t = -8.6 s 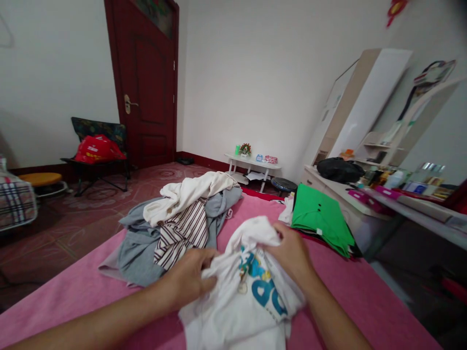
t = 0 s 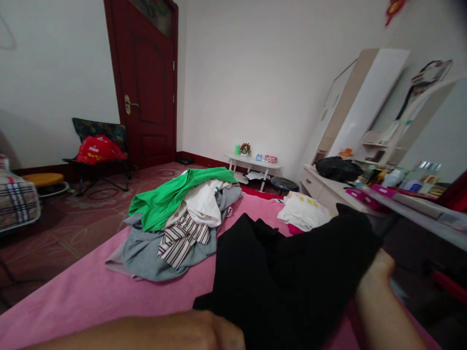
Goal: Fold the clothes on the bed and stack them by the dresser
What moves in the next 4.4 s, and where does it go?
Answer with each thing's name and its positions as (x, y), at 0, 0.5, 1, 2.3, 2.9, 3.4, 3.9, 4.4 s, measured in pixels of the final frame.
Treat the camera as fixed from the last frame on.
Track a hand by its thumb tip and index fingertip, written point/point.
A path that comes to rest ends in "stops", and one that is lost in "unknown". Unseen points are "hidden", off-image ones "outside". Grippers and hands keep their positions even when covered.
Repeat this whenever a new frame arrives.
black garment: (292, 277) (272, 278) (201, 184) stops
white T-shirt with yellow and pink letters: (304, 211) (304, 211) (304, 211) (301, 211) (292, 215) (224, 288) (250, 206) (244, 261)
left hand: outside outside (156, 157)/(158, 146) (201, 187)/(197, 176) (200, 189)/(194, 170) (205, 244)/(214, 221) (206, 194)/(204, 189) (202, 270)/(223, 255)

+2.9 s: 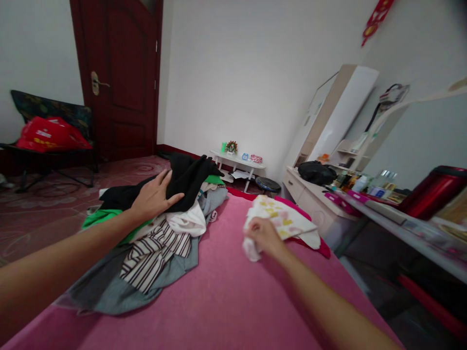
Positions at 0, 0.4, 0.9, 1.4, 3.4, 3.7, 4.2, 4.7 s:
white T-shirt with yellow and pink letters: (279, 222) (206, 313) (240, 217) (229, 278) (137, 194) (146, 193) stops
magenta garment: (306, 219) (306, 219) (306, 219) (306, 219) (306, 219) (306, 219) (289, 220) (289, 223)
left hand: (182, 193)/(175, 171) (185, 260)/(197, 232) (188, 208)/(186, 201) (179, 296)/(206, 273) (172, 179)/(169, 155) (201, 169)/(201, 153) (201, 188)/(199, 176) (202, 190)/(202, 178)
right hand: (250, 239)/(251, 241) (242, 258)/(240, 242) (333, 222)/(336, 220) (289, 249)/(285, 237) (207, 207)/(215, 185) (213, 238)/(219, 224) (281, 221)/(284, 215) (282, 227)/(288, 233)

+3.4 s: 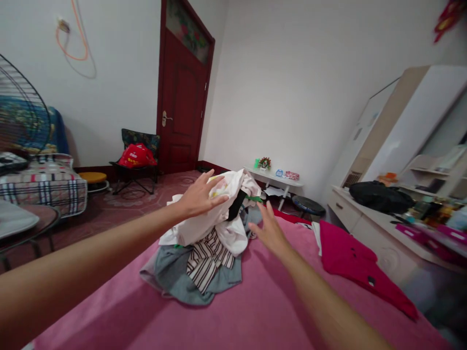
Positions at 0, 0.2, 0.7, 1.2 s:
magenta garment: (354, 262) (354, 262) (346, 253) (347, 256)
left hand: (228, 196)/(225, 175) (247, 187)/(246, 173) (243, 203)/(240, 192) (244, 206)/(243, 194)
right hand: (252, 223)/(259, 202) (254, 255)/(260, 242) (332, 252)/(335, 245) (335, 259)/(344, 268)

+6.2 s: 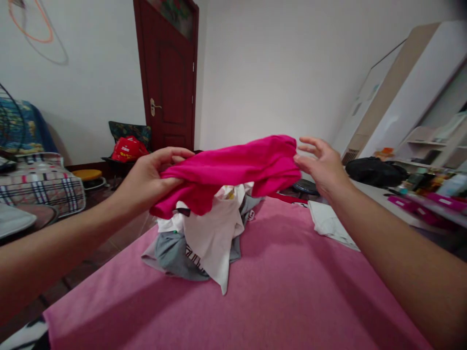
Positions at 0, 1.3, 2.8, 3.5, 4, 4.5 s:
magenta garment: (233, 170) (229, 198) stops
plain white long-sleeve top: (332, 226) (286, 291) (265, 271) (337, 316) (319, 278) (312, 262)
left hand: (200, 175)/(201, 156) (218, 211)/(220, 189) (258, 275)/(245, 245) (255, 343)/(253, 319) unknown
right hand: (291, 163)/(299, 148) outside (376, 243)/(385, 241) (407, 256)/(418, 253) unknown

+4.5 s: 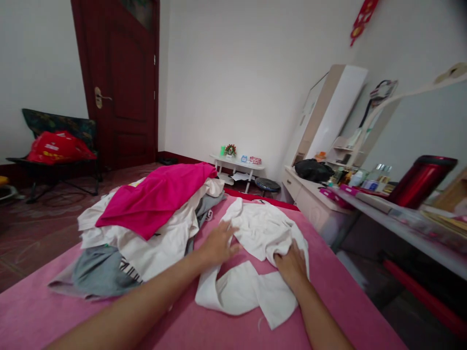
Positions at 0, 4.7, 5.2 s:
plain white long-sleeve top: (259, 248) (250, 286) (296, 271)
left hand: (240, 240)/(239, 224) (203, 286)/(215, 264) (199, 204)/(197, 194)
right hand: (277, 251)/(275, 236) (266, 277)/(274, 271) (438, 257)/(453, 257)

